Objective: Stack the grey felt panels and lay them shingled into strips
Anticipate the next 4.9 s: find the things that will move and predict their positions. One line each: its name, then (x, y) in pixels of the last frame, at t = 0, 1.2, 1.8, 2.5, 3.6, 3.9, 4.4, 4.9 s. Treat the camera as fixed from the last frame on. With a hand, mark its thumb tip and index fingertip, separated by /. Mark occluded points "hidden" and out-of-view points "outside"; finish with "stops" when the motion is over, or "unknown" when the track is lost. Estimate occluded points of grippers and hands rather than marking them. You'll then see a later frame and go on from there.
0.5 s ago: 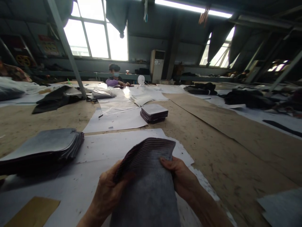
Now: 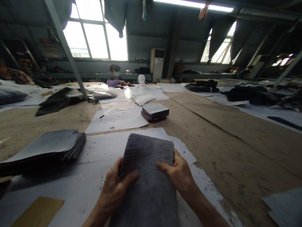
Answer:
grey felt panels with maroon backing: (147, 182) (141, 185) (143, 188) (144, 191) (141, 178) (146, 182) (148, 183) (141, 180)
left hand: (139, 172)/(134, 160) (131, 167)/(130, 164) (129, 164)/(130, 159) (133, 168)/(135, 166) (139, 175)/(134, 156) (140, 176)/(135, 157) (141, 177)/(135, 157) (125, 156)/(124, 150)
right hand: (156, 163)/(159, 152) (152, 166)/(150, 161) (151, 168)/(152, 163) (155, 168)/(153, 160) (143, 179)/(149, 158) (153, 162)/(159, 152) (148, 152)/(151, 152) (149, 155)/(148, 151)

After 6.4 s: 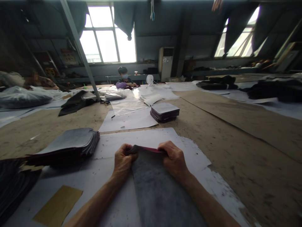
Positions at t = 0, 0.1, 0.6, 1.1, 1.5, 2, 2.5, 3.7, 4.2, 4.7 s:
grey felt panels with maroon backing: (158, 188) (159, 182) (157, 174) (157, 173) (156, 174) (155, 176) (154, 176) (154, 174) (155, 179) (154, 170)
left hand: (138, 154)/(133, 148) (140, 149)/(135, 144) (144, 147)/(141, 140) (145, 149)/(143, 141) (146, 149)/(145, 140) (143, 155)/(144, 142) (143, 152)/(143, 142) (140, 149)/(141, 143) (140, 148)/(140, 140) (134, 136)/(137, 135)
right hand: (162, 154)/(159, 149) (163, 150)/(161, 146) (166, 153)/(165, 146) (167, 155)/(167, 146) (165, 155)/(164, 145) (163, 153)/(164, 143) (163, 156)/(162, 144) (133, 199)/(127, 172) (156, 162)/(152, 152) (163, 155)/(167, 144)

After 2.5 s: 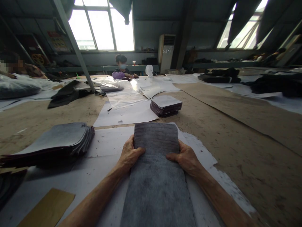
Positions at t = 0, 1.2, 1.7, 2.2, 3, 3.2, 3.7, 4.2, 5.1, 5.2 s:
grey felt panels with maroon backing: (157, 177) (157, 175) (158, 181) (156, 169) (159, 168) (159, 165) stops
left hand: (144, 150)/(144, 138) (140, 146)/(142, 139) (141, 145)/(140, 136) (133, 132)/(136, 131) (145, 147)/(145, 139) (145, 147)/(145, 139) (145, 146)/(146, 138) (145, 146)/(146, 138) (137, 142)/(137, 135) (138, 142)/(138, 136)
right hand: (166, 155)/(165, 141) (134, 208)/(126, 175) (160, 163)/(155, 151) (166, 153)/(170, 141) (172, 138)/(172, 134) (166, 138)/(164, 130) (165, 136)/(165, 131) (166, 138)/(169, 142) (167, 141)/(166, 140) (166, 141)/(166, 140)

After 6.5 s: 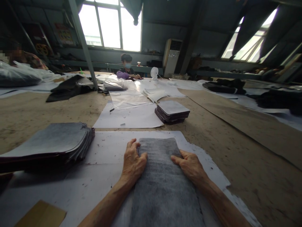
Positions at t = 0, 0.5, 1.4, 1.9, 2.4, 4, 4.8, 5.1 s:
grey felt panels with maroon backing: (164, 183) (163, 185) (162, 183) (163, 183) (163, 207) (164, 210) (162, 198) (164, 204)
right hand: (172, 156)/(170, 156) (170, 155)/(170, 156) (177, 152)/(179, 160) (176, 151)/(179, 158) (167, 177)/(165, 155) outside outside/(152, 198) (174, 181)/(177, 165)

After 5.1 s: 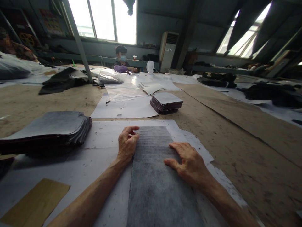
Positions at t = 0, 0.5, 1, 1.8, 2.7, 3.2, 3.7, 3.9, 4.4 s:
grey felt panels with maroon backing: (158, 177) (156, 132) (156, 132) (156, 132) (156, 132) (156, 132) (156, 132) hidden hidden
smaller bunch of grey felt panels: hidden (163, 189) (176, 187) (184, 180) (190, 175) (172, 185) (174, 180) (176, 174) (175, 166)
left hand: (139, 134)/(140, 129) (149, 147)/(151, 144) (157, 153)/(158, 147) (166, 156)/(163, 149) (170, 161)/(168, 148) (168, 156)/(166, 145) (167, 156)/(163, 155) (167, 161)/(161, 156) (160, 149)/(151, 149)
right hand: (167, 157)/(169, 145) (174, 168)/(172, 159) (190, 164)/(186, 154) (204, 163)/(193, 151) (201, 170)/(191, 158) (200, 184)/(193, 173) (196, 174)/(186, 158) (193, 174)/(183, 156) (195, 176)/(182, 152)

